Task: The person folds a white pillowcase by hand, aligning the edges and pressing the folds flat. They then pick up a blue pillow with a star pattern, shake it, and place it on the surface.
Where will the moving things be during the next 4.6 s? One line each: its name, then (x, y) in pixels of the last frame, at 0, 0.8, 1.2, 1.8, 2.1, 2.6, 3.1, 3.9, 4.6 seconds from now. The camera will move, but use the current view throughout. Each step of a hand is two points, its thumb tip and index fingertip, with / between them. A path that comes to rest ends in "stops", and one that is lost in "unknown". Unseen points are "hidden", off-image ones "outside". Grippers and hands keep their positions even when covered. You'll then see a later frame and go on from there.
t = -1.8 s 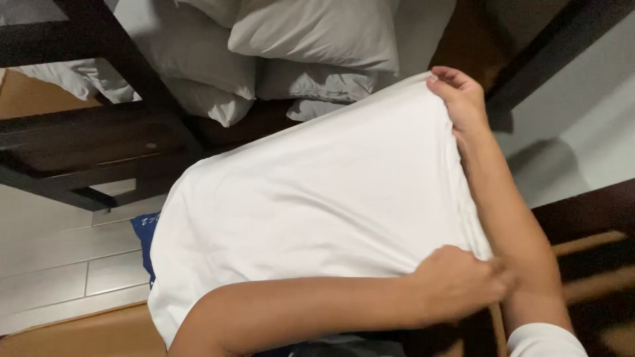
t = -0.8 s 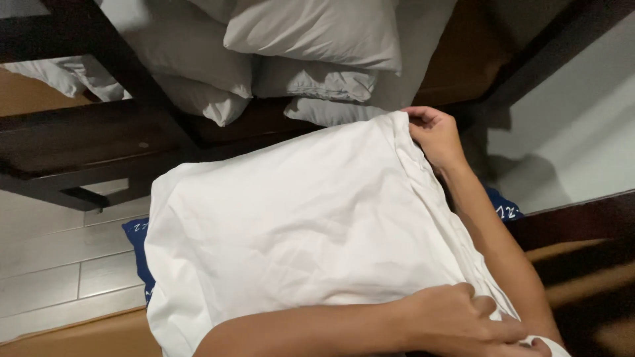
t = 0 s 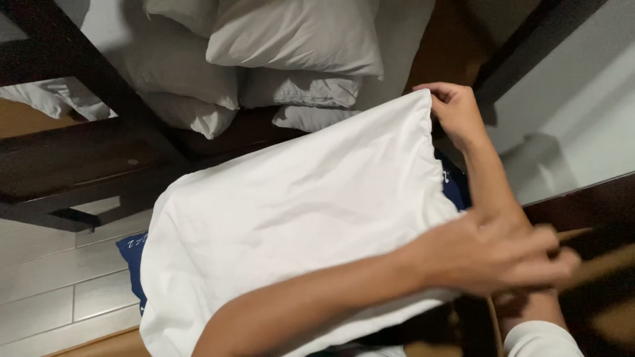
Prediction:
white pillowcase: (298, 226) (313, 230) (314, 228) (309, 233) (308, 231) (305, 228) (307, 229) (305, 227) (299, 223)
left hand: (539, 260)/(565, 259) (403, 129)/(403, 113) (396, 125)/(399, 116) (393, 139)/(388, 128) (393, 147)/(389, 132) (394, 153)/(393, 140) (392, 148)/(394, 141) (395, 152)/(395, 143) (397, 167)/(391, 154)
right hand: (420, 93)/(414, 89) (419, 116)/(422, 106) (408, 123)/(412, 116) (401, 136)/(401, 133) (400, 146)/(404, 145) (402, 155)/(407, 154) (397, 157)/(405, 146) (404, 153)/(406, 148) (396, 164)/(404, 159)

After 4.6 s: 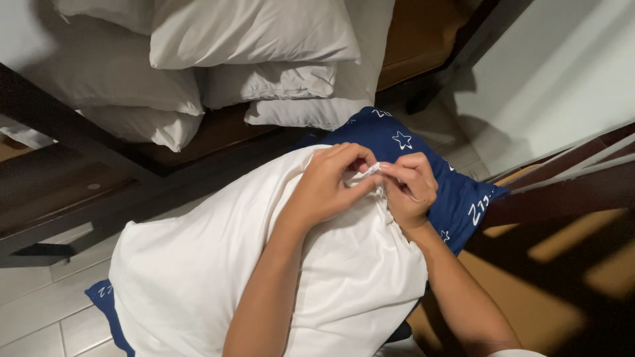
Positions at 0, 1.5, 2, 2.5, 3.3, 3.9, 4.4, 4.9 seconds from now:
white pillowcase: (273, 258) (259, 278) (236, 288) (209, 296) (212, 289) (217, 283) stops
left hand: (377, 181)/(369, 166) (381, 198)/(375, 187) (359, 214)/(353, 204) (353, 224)/(345, 208) (320, 203)/(320, 193) (335, 217)/(319, 218) (327, 217)/(322, 206) (311, 206)/(302, 208)
right hand: (376, 170)/(384, 166) (399, 183)/(396, 177) (377, 203)/(379, 193) (377, 185)/(383, 181) (358, 197)/(368, 190) (351, 203)/(360, 196) (347, 203)/(357, 198) (331, 204)/(341, 201)

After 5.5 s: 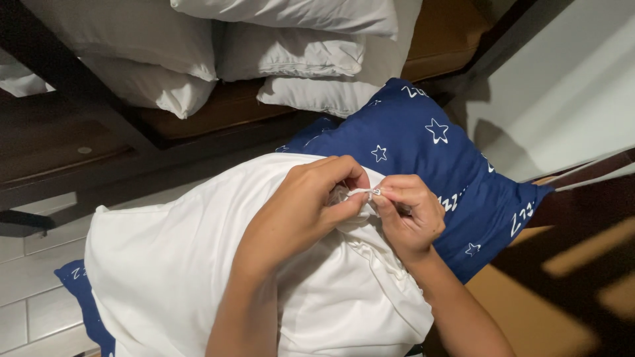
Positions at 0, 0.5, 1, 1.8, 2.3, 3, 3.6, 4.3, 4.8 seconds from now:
white pillowcase: (243, 260) (247, 258) (250, 258) (252, 260) (249, 261) (249, 262) (251, 260) (251, 260) (258, 267)
left hand: (365, 199)/(358, 189) (366, 197)/(366, 196) (358, 191)/(358, 192) (369, 189)/(366, 185) (375, 186)/(374, 176) (367, 186)/(367, 175) (365, 196)/(360, 186) (362, 186)/(356, 187) (391, 199)/(395, 174)
right hand: (374, 191)/(387, 190) (370, 193)/(389, 195) (367, 187)/(381, 190) (377, 184)/(379, 183) (380, 181)/(380, 178) (374, 184)/(375, 183) (373, 185)/(378, 182) (364, 190)/(382, 190) (391, 184)/(404, 183)

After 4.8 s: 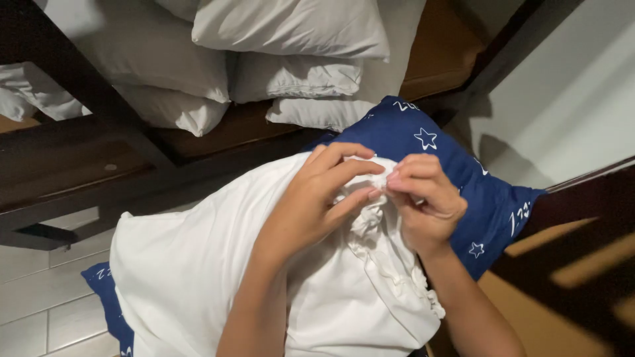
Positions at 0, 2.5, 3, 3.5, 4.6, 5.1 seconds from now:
white pillowcase: (258, 260) (209, 195) (208, 77) (277, 259) (308, 233) (297, 188)
right hand: (382, 185)/(393, 183) (503, 91)/(507, 78) (556, 56)/(554, 53) (550, 240)/(524, 246) (488, 253)/(512, 258) (491, 172)/(483, 178)

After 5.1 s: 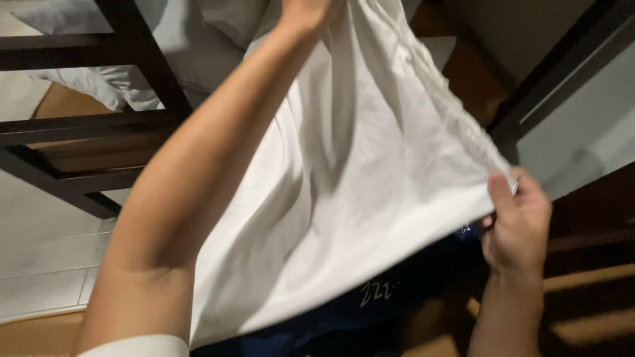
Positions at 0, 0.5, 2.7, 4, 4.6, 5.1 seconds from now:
white pillowcase: (332, 174) (278, 119) (287, 181) (276, 201) (276, 206) (276, 209)
right hand: (495, 175)/(490, 181) (436, 35)/(445, 15) unknown

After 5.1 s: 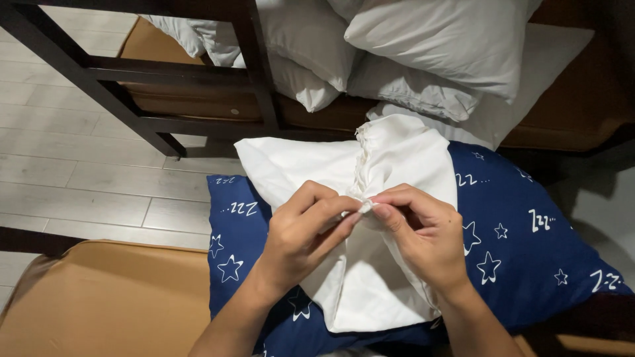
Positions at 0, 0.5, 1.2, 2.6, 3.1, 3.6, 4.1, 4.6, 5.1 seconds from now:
white pillowcase: (359, 223) (359, 222) (360, 222) (360, 221) (359, 222) (362, 221) (361, 222) (363, 222) (372, 132)
left hand: (358, 217)/(357, 204) (364, 221)/(364, 205) (361, 229)/(367, 220) (366, 233)/(368, 221) (369, 230)/(367, 214) (341, 240)/(347, 227) (370, 233)/(368, 212) (374, 213)/(375, 198) (243, 8)/(242, 5)
right hand: (376, 209)/(371, 202) (380, 207)/(374, 200) (383, 214)/(379, 208) (383, 225)/(380, 213) (375, 236)/(374, 219) (377, 225)/(374, 213) (379, 226)/(375, 213) (391, 224)/(403, 215) (412, 251)/(464, 191)

